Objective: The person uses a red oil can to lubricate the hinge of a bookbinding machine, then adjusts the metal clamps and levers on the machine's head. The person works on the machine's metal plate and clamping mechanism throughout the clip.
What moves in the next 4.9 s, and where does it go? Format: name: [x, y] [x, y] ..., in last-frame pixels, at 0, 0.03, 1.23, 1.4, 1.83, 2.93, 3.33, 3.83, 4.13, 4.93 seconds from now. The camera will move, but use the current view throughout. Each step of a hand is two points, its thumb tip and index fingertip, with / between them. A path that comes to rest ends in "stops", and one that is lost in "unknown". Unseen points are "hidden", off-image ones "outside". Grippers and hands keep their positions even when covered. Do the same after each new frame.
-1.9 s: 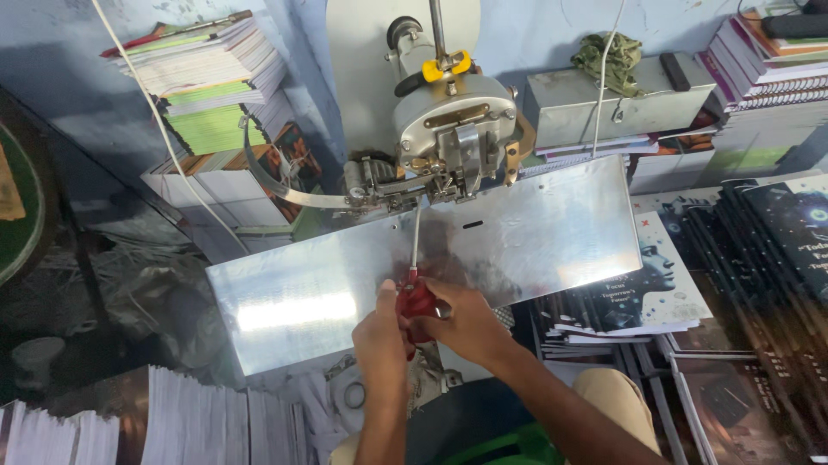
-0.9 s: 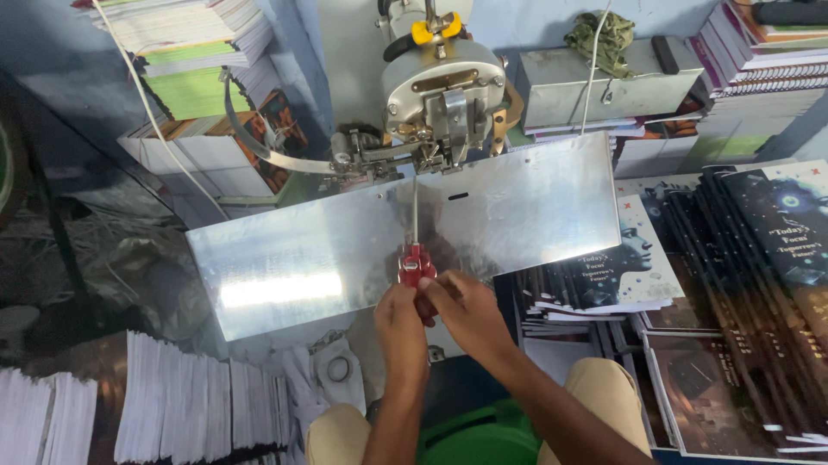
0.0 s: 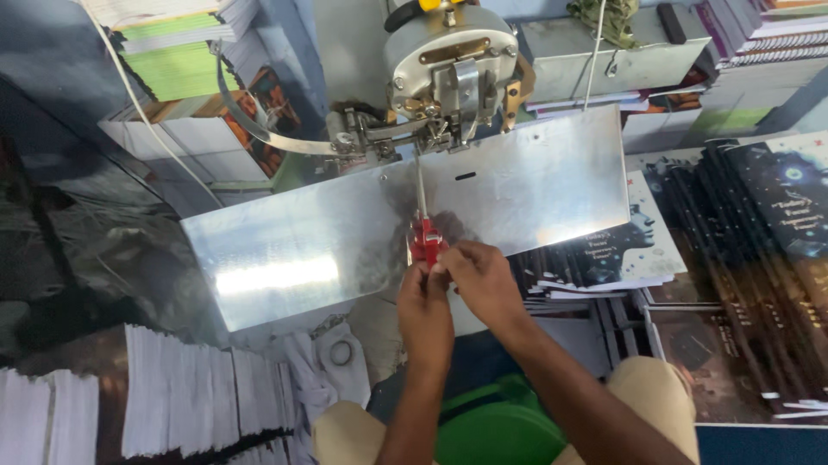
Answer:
red oil can with long spout: [426, 248] [427, 248] [463, 266] [475, 269] [495, 269] [538, 315] [552, 332] [544, 328] [533, 329] [523, 331]
left hand: [437, 264]/[448, 266] [439, 264]/[449, 266] [457, 257]/[448, 253] [465, 261]/[456, 254] [458, 255]/[450, 223] [421, 248]/[447, 209] [423, 245]/[448, 207] [421, 246]/[444, 207] [426, 242]/[444, 206] [419, 236]/[438, 203]
right hand: [444, 253]/[440, 266] [443, 253]/[441, 266] [481, 252]/[468, 269] [503, 246]/[489, 269] [538, 252]/[519, 278] [574, 309]/[562, 329] [583, 324]/[567, 340] [564, 313]/[552, 336] [551, 313]/[538, 333] [531, 317]/[520, 333]

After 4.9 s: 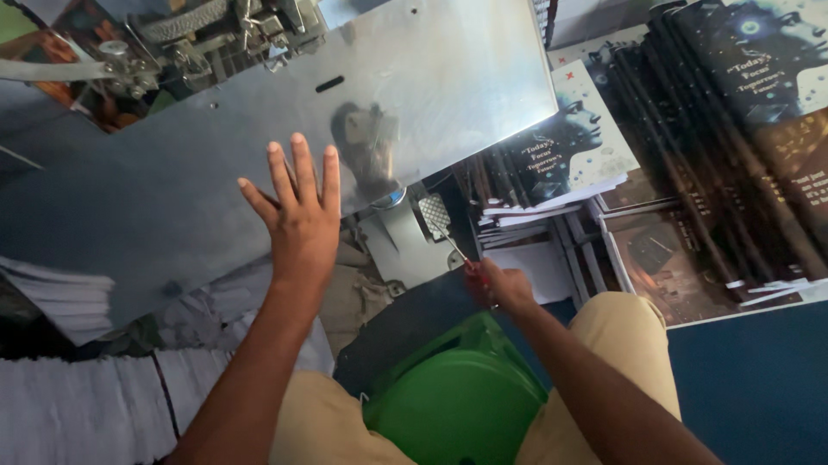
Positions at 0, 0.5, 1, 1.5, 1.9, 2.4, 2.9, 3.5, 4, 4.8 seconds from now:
red oil can with long spout: [479, 280] [477, 283] [471, 282] [468, 283] [464, 278] [458, 270] [456, 271] [448, 262] [442, 258] [441, 254]
left hand: [318, 198]/[329, 151] [318, 203]/[327, 155] [432, 300]/[437, 279] [453, 323]/[455, 308] [466, 321]/[461, 306] [462, 303]/[459, 274] [455, 301]/[452, 269] [452, 296]/[445, 278] [446, 291]/[442, 268] [445, 287]/[435, 253]
right hand: [485, 264]/[477, 282] [479, 267]/[476, 283] [475, 266]/[474, 288] [467, 292]/[471, 288] [459, 278]/[464, 285] [455, 261]/[460, 280] [455, 261]/[457, 281] [442, 251]/[448, 273] [438, 246]/[443, 264] [435, 243]/[439, 260]

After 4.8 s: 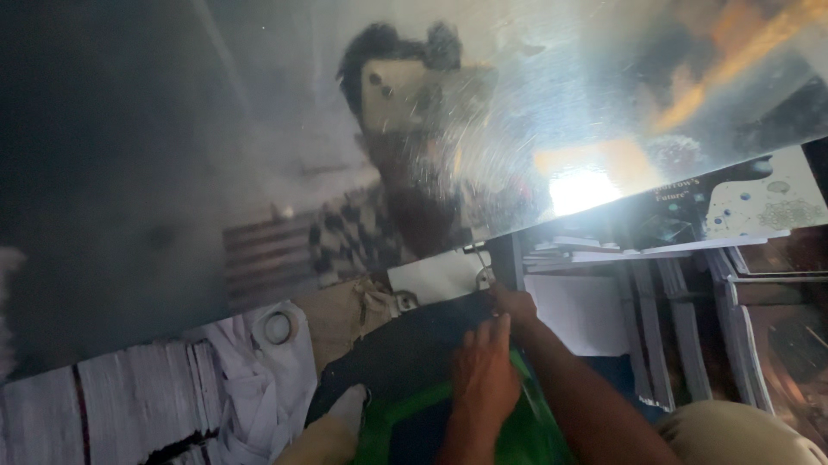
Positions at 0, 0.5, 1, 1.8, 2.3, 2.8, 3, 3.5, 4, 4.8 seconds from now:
red oil can with long spout: [497, 298] [493, 296] [493, 296] [501, 299] [506, 313] [512, 321] [517, 323] [521, 324] [537, 347] [575, 363]
left hand: [509, 369]/[502, 318] [508, 375]/[501, 312] [505, 372]/[500, 312] [512, 372]/[504, 316] [514, 375]/[514, 336] [522, 389]/[506, 341] [518, 388]/[504, 344] [518, 384]/[505, 347] [509, 396]/[509, 364] [373, 351]/[362, 355]
right hand: [493, 285]/[492, 305] [489, 299]/[491, 291] [488, 297]/[492, 298] [501, 281]/[509, 302] [519, 291]/[507, 313] [515, 303]/[513, 316] [529, 298]/[517, 312] [542, 304]/[542, 320] [583, 322]/[566, 329] [665, 314]/[640, 308]

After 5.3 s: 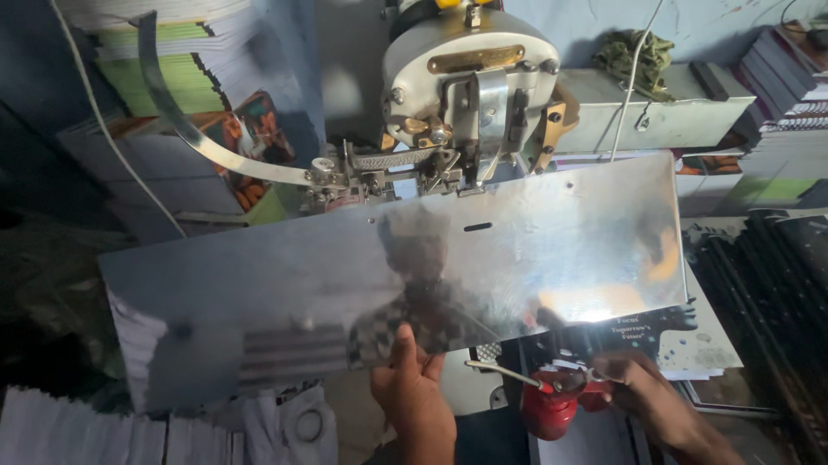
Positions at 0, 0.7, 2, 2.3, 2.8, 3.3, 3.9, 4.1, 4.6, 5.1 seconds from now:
red oil can with long spout: [551, 404] [540, 385] [561, 384] [623, 384] [682, 359] [687, 314] [695, 286] [703, 272] [731, 149] [691, 49]
left hand: [400, 328]/[415, 349] [402, 333]/[412, 340] [411, 336]/[417, 340] [410, 329]/[422, 350] [424, 346]/[436, 361] [550, 299]/[539, 287] [601, 255]/[599, 221] [599, 256]/[600, 217] [600, 256]/[603, 215] [583, 262]/[588, 221]
right hand: [602, 360]/[591, 386] [614, 328]/[597, 329] [641, 323]/[612, 323] [731, 323]/[664, 302] [767, 307]/[704, 311] [777, 298]/[714, 285] [780, 252]/[735, 274] [792, 239]/[747, 267] outside/[790, 152] [786, 14]/[760, 52]

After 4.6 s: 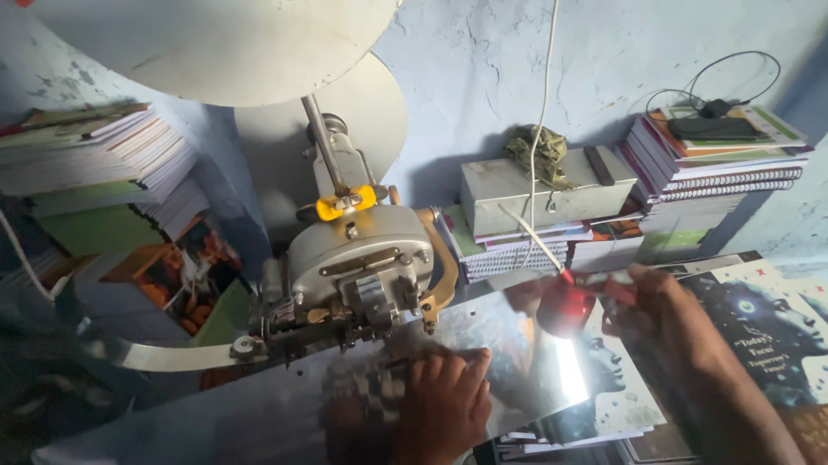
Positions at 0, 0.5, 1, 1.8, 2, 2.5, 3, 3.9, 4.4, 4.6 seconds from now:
red oil can with long spout: [567, 305] [536, 218] [503, 197] [486, 171] [482, 173] [484, 177] stops
left hand: [488, 388]/[487, 352] [481, 385]/[482, 348] [477, 385]/[480, 354] [477, 368]/[475, 346] [469, 355]/[474, 343] [461, 353]/[464, 347] [477, 376]/[473, 344] [470, 398]/[470, 383] [470, 409]/[470, 396] [467, 419]/[462, 405]
right hand: [644, 273]/[623, 286] [602, 183]/[592, 206] [531, 175]/[526, 190] [499, 160]/[503, 167] [494, 163]/[494, 171] [494, 182]/[492, 191] [493, 212]/[508, 195] [442, 304]/[449, 291] [437, 318]/[449, 299] [438, 314]/[450, 294]

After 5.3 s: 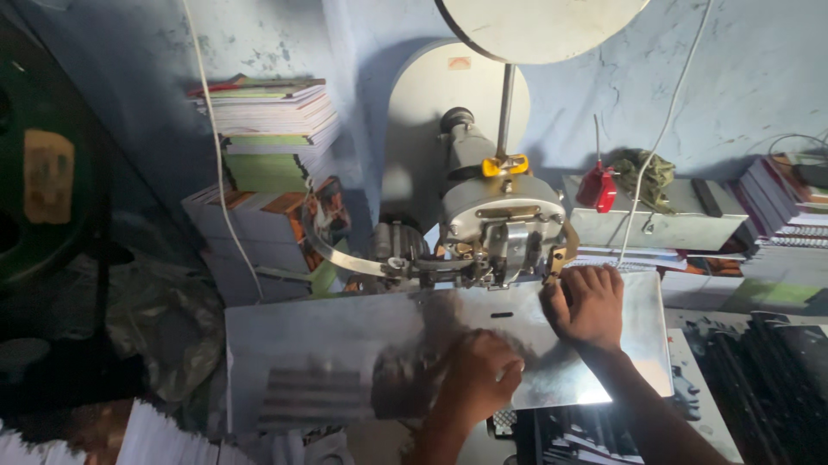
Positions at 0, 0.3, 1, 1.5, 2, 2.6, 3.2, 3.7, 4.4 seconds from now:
left hand: [520, 367]/[519, 365] [488, 345]/[485, 344] [394, 297]/[398, 300] [382, 284]/[386, 274] [374, 287]/[387, 284] [379, 289]/[392, 287] [384, 291]/[396, 287] stops
right hand: [552, 286]/[562, 274] [552, 287]/[563, 275] [550, 285]/[563, 278] [548, 287]/[559, 271] [488, 319]/[488, 289] [388, 276]/[376, 253] [390, 275]/[403, 270] [398, 275]/[390, 257] [387, 273]/[395, 265]

